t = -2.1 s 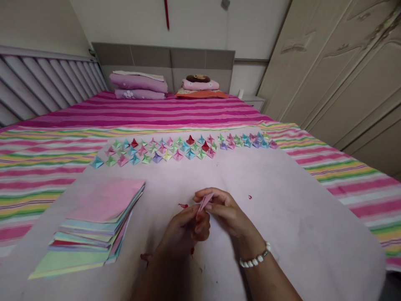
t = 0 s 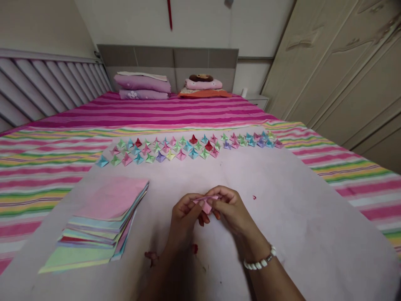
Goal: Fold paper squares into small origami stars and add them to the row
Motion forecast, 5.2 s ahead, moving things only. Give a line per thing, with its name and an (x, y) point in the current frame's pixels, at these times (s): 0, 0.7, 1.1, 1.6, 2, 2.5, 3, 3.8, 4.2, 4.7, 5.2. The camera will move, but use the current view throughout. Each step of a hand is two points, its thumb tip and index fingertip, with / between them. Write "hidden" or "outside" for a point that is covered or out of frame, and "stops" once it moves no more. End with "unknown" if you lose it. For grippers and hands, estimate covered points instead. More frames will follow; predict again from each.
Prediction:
left hand: (205, 201)/(204, 200) (209, 201)/(208, 202) (206, 202)/(211, 198) (203, 198)/(205, 197) (203, 202)/(206, 200) (203, 204)/(208, 199) (206, 202)/(209, 195) (199, 200)/(205, 194) (205, 198)/(206, 203) (202, 199)/(204, 208) (193, 194)/(195, 211)
right hand: (207, 201)/(207, 200) (208, 206)/(211, 200) (209, 200)/(211, 195) (204, 202)/(206, 198) (209, 206)/(209, 201) (210, 205)/(209, 200) (211, 202)/(209, 198) (206, 201)/(205, 188) (206, 198)/(206, 196) (206, 198)/(210, 204) (204, 198)/(211, 204)

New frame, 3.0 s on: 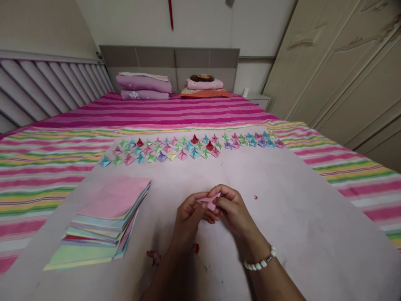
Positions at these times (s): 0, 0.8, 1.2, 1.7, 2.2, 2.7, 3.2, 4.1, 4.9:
small pink folded origami paper: (209, 201) (207, 199) (207, 201) (206, 205) (201, 204) (207, 195) (206, 198) (204, 196) (202, 192)
left hand: (208, 201)/(210, 195) (201, 199)/(207, 193) (206, 197)/(207, 202) (204, 198)/(205, 207) (194, 193)/(197, 210) (196, 193)/(195, 185) (198, 193)/(201, 192) (198, 193)/(201, 190) (201, 195)/(193, 184)
right hand: (212, 201)/(210, 197) (208, 200)/(206, 188) (207, 197)/(207, 195) (207, 197)/(211, 203) (205, 197)/(213, 203) (214, 187)/(221, 198) (212, 187)/(216, 200) (211, 189)/(211, 192) (207, 197)/(210, 196)

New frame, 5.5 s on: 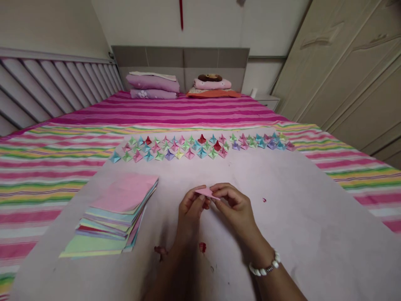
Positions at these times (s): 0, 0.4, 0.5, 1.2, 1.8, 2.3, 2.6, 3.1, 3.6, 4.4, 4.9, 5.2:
small pink folded origami paper: (206, 193) (205, 194) (205, 195) (205, 194) (204, 194) (211, 199) (211, 199) (211, 197) (214, 200) (218, 202) (214, 196) (217, 193)
left hand: (205, 194)/(206, 188) (204, 195)/(205, 188) (204, 195)/(204, 187) (204, 195)/(205, 188) (204, 198)/(206, 188) (210, 201)/(211, 189) (210, 201)/(210, 192) (208, 198)/(206, 189) (209, 197)/(204, 192) (215, 198)/(212, 210) (209, 195)/(209, 204) (211, 198)/(212, 202)
right hand: (214, 198)/(213, 198) (214, 199)/(210, 200) (214, 200)/(210, 200) (215, 200)/(211, 201) (211, 201)/(207, 194) (216, 198)/(209, 197) (217, 200)/(211, 196) (217, 198)/(209, 198) (211, 199)/(213, 193) (216, 202)/(217, 185) (221, 190)/(217, 187) (214, 198)/(216, 196)

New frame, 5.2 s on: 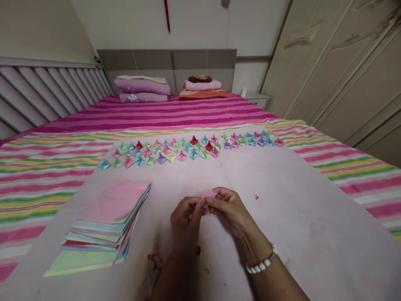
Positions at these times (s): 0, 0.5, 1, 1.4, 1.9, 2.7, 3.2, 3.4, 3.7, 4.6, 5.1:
small pink folded origami paper: (209, 195) (210, 198) (212, 196) (209, 197) (210, 203) (205, 205) (206, 206) (203, 203) (200, 198) (204, 202) (204, 196)
left hand: (203, 200)/(204, 204) (205, 201)/(203, 195) (206, 204)/(208, 202) (206, 203)/(205, 206) (208, 203)/(206, 209) (206, 201)/(205, 201) (202, 200)/(197, 212) (199, 197)/(196, 210) (202, 196)/(202, 204) (202, 199)/(204, 219) (204, 198)/(197, 198)
right hand: (205, 200)/(208, 197) (208, 204)/(208, 201) (209, 203)/(209, 202) (210, 203)/(208, 190) (210, 202)/(212, 202) (206, 205)/(208, 198) (199, 212)/(208, 224) (199, 209)/(206, 223) (203, 200)/(209, 217) (205, 208)/(211, 213) (204, 200)/(206, 194)

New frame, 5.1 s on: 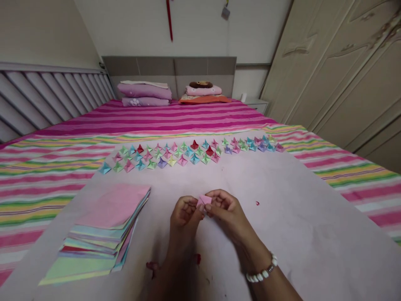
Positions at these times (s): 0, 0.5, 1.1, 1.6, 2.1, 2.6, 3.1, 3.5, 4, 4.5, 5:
small pink folded origami paper: (204, 201) (206, 204) (206, 211) (205, 210) (203, 204) (203, 207) (200, 206) (201, 207) (201, 202) (204, 204) (201, 201)
left hand: (204, 204)/(197, 204) (207, 208)/(202, 202) (206, 208)/(203, 210) (200, 205)/(204, 212) (204, 207)/(203, 203) (207, 209)/(206, 211) (206, 208)/(204, 210) (208, 210)/(205, 210) (205, 205)/(204, 212) (199, 203)/(202, 216) (201, 203)/(201, 215)
right hand: (205, 206)/(206, 200) (207, 207)/(208, 201) (208, 209)/(208, 207) (208, 209)/(208, 208) (207, 206)/(209, 201) (208, 206)/(211, 208) (208, 205)/(206, 206) (206, 206)/(207, 207) (207, 200)/(209, 205) (207, 203)/(209, 205) (209, 205)/(205, 201)

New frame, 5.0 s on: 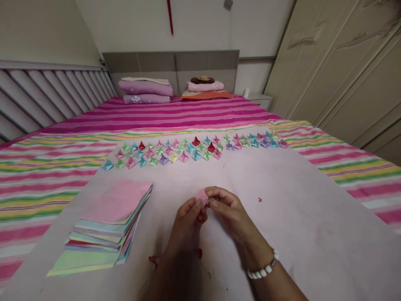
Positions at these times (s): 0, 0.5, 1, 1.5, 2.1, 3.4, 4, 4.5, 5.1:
small pink folded origami paper: (202, 197) (208, 203) (207, 204) (207, 204) (208, 206) (205, 203) (209, 205) (207, 203) (209, 200)
left hand: (203, 198)/(203, 211) (206, 203)/(209, 216) (207, 203)/(208, 203) (206, 203)/(207, 201) (205, 204)/(209, 212) (207, 203)/(209, 207) (207, 201)/(208, 210) (200, 197)/(207, 207) (205, 201)/(209, 199)
right hand: (210, 201)/(207, 197) (211, 204)/(209, 206) (208, 204)/(211, 207) (209, 204)/(211, 204) (210, 204)/(210, 202) (209, 199)/(210, 201) (209, 196)/(210, 202) (209, 196)/(210, 197) (211, 194)/(214, 199)

